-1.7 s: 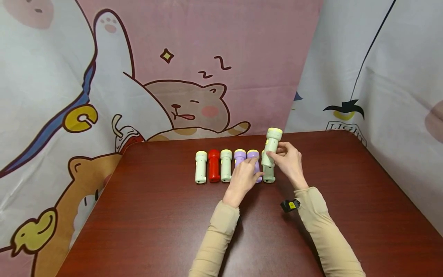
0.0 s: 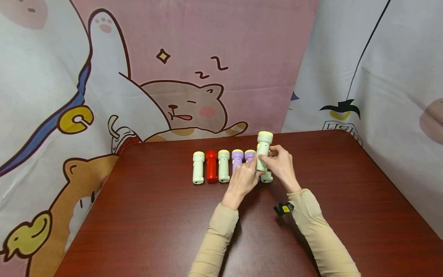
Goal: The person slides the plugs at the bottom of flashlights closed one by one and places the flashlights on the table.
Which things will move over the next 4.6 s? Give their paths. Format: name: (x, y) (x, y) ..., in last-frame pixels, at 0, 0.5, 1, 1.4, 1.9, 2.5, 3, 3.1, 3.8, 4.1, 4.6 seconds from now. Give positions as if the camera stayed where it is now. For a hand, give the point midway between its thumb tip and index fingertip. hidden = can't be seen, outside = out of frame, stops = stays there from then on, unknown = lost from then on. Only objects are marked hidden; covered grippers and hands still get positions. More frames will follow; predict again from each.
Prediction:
pale green flashlight with yellow rim: (263, 151) (263, 151) (262, 151) (262, 151) (261, 152) (260, 153) (261, 153) (261, 154) (264, 153) (273, 152) (286, 155)
left hand: (263, 164) (261, 164) (260, 164) (258, 165) (257, 164) (256, 165) (255, 166) (255, 166) (262, 167) (269, 167) (269, 178)
right hand: (267, 152) (266, 152) (266, 153) (265, 153) (265, 153) (264, 155) (264, 155) (265, 155) (268, 155) (277, 153) (290, 156)

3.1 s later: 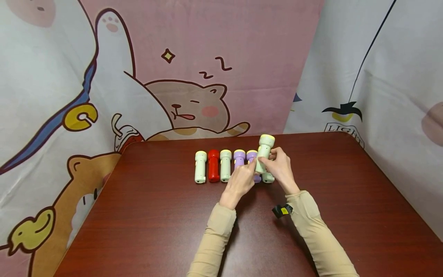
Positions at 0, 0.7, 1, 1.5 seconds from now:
pale green flashlight with yellow rim: (264, 154) (266, 154) (275, 152) (288, 156)
left hand: (257, 166) (264, 167) (271, 167) (271, 178)
right hand: (267, 156) (271, 155) (280, 153) (293, 157)

